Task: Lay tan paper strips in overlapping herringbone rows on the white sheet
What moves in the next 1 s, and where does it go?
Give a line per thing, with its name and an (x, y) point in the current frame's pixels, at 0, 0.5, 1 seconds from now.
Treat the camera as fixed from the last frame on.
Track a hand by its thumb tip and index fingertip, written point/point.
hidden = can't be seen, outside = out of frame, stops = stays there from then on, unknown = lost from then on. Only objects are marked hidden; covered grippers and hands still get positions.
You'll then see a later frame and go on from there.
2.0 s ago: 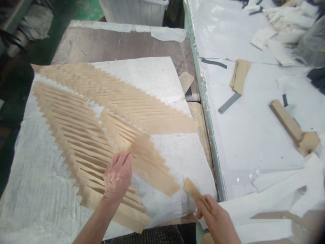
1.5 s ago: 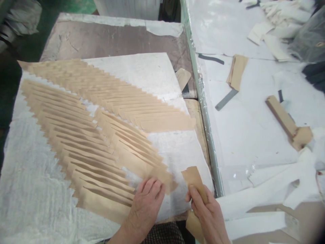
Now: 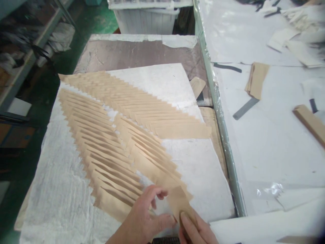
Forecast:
tan paper strip: hidden (165, 194) (166, 188)
left hand: (170, 216)/(168, 196) (144, 175)/(143, 183) (143, 167)/(139, 175)

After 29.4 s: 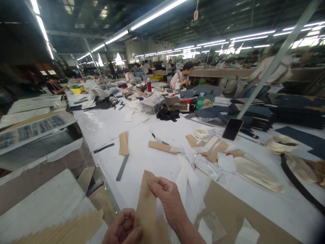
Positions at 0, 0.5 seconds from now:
long tan paper strip: (146, 209) (149, 218)
right hand: (151, 183)/(147, 184) (164, 177)/(161, 178)

